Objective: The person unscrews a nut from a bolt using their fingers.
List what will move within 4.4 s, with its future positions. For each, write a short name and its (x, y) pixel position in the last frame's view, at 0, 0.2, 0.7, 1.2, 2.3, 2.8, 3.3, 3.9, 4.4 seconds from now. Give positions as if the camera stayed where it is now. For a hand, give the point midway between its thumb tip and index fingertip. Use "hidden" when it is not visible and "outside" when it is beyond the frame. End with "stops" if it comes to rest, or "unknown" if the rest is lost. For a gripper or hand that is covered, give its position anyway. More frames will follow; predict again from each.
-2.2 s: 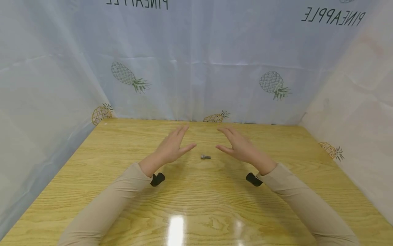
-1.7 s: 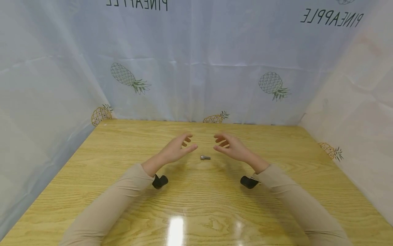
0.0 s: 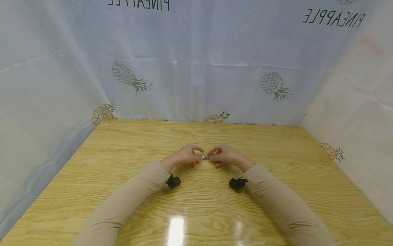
silver metal bolt: (206, 158) (206, 158) (206, 159) (206, 160) (208, 144) (209, 142) (207, 143) (206, 143) hidden
small silver nut: (204, 157) (204, 157) (204, 158) (204, 159) (206, 144) (207, 142) (207, 143) hidden hidden
left hand: (203, 157) (203, 157) (202, 160) (202, 161) (205, 145) stops
right hand: (209, 159) (209, 160) (209, 162) (210, 162) (212, 147) (213, 143) (209, 142) stops

